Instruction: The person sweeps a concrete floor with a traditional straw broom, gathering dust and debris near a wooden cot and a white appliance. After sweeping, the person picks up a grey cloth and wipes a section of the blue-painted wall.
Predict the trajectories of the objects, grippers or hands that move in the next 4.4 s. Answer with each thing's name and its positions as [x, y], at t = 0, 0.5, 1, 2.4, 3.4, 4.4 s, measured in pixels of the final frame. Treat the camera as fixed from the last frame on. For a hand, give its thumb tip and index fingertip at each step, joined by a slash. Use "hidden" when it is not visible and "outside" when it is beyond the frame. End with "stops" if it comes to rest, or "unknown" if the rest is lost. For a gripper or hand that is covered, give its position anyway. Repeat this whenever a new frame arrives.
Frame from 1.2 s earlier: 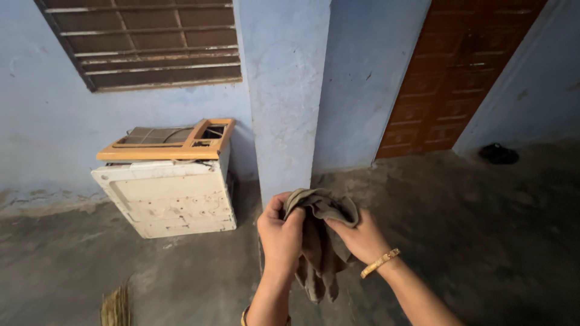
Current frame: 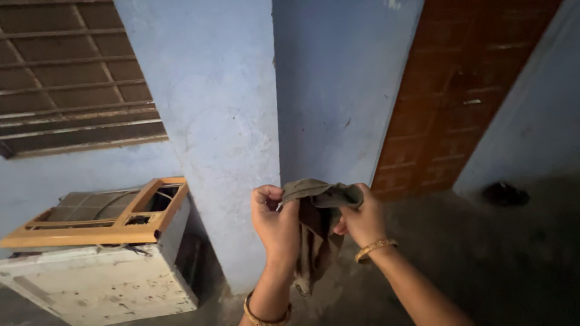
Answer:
grey cloth: [317, 216] [330, 180] [329, 141] [285, 76] [262, 43] [254, 67]
left hand: [293, 196]/[279, 191] [305, 167]/[296, 168] [308, 132]/[306, 138] [278, 63]/[278, 71] [274, 43]/[258, 35] [280, 63]/[265, 65]
right hand: [343, 204]/[343, 195] [347, 158]/[346, 159] [342, 126]/[335, 125] [288, 74]/[284, 71] [262, 57]/[257, 46] [251, 88]/[242, 87]

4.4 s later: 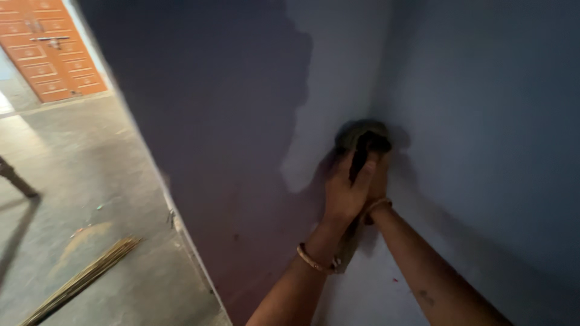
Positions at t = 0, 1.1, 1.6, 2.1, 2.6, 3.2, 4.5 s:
grey cloth: [362, 145] [346, 172] [336, 163] [313, 167] [357, 148] [363, 162] [329, 168]
left hand: [369, 165]/[359, 154] [347, 197]/[333, 179] [336, 191]/[310, 169] [318, 195]/[301, 182] [362, 180]/[348, 155] [372, 196]/[372, 180] [341, 200]/[321, 183]
right hand: [357, 164]/[354, 156] [334, 192]/[337, 174] [321, 179]/[326, 161] [303, 196]/[297, 174] [339, 185]/[331, 177] [366, 199]/[358, 180] [344, 180]/[324, 172]

